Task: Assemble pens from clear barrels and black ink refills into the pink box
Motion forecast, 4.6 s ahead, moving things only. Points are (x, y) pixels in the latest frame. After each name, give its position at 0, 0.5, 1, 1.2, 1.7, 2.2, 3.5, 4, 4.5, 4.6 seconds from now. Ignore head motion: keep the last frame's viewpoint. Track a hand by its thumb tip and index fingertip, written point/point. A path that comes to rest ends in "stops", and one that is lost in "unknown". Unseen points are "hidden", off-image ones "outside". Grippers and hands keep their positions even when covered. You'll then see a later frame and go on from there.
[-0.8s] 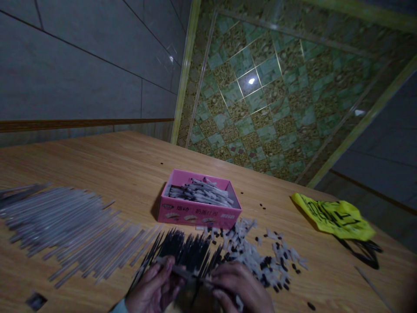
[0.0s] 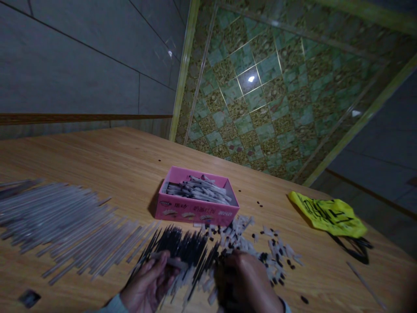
small black pen tip: hidden hidden hidden (204, 264) (202, 269) (196, 270) (196, 272) (190, 279) (183, 287) hidden
left hand: (170, 261)/(166, 253) (171, 261)/(167, 254) (173, 262)/(167, 253) (175, 261)/(167, 253) (178, 263)/(167, 254) (178, 259)/(166, 255) (176, 259)/(167, 258) (175, 259)/(167, 257) (171, 257)/(169, 250) (167, 254)/(169, 247)
right hand: (233, 276)/(225, 279) (230, 286)/(220, 286) (222, 273)/(214, 268) (212, 268)/(215, 270) (206, 285)/(199, 267) (202, 275)/(199, 270) (201, 274)/(198, 279) unknown

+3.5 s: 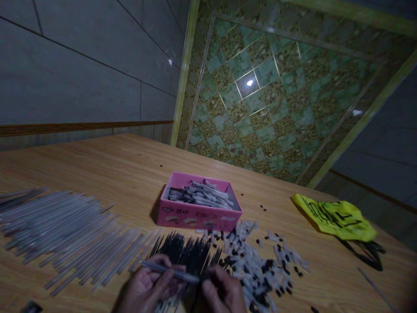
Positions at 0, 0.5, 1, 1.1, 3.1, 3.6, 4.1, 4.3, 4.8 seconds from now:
clear pen barrel: (168, 271) (171, 271) (169, 272) (166, 272) (189, 285) (187, 288) (191, 258) (215, 216) (212, 192)
small black pen tip: (199, 281) (193, 289) (186, 298) hidden hidden hidden hidden hidden hidden
left hand: (178, 268)/(170, 266) (178, 267)/(170, 266) (174, 265)/(171, 258) (170, 263)/(171, 255) unknown

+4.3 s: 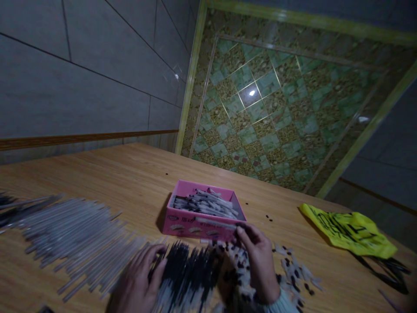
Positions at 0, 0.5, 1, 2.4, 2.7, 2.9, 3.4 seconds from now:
clear pen barrel: (220, 225) (217, 201) hidden hidden hidden hidden hidden
clear pen barrel: hidden hidden (171, 259) (173, 278) (179, 285) (173, 278) (174, 279)
left hand: (162, 263)/(167, 251) (138, 269)/(147, 260) (181, 271)/(179, 272) (179, 278)/(172, 273) (180, 285)/(172, 277) (176, 282)/(171, 273) (179, 281)/(172, 273)
right hand: (237, 230)/(237, 225) (232, 209)/(235, 199) outside unknown

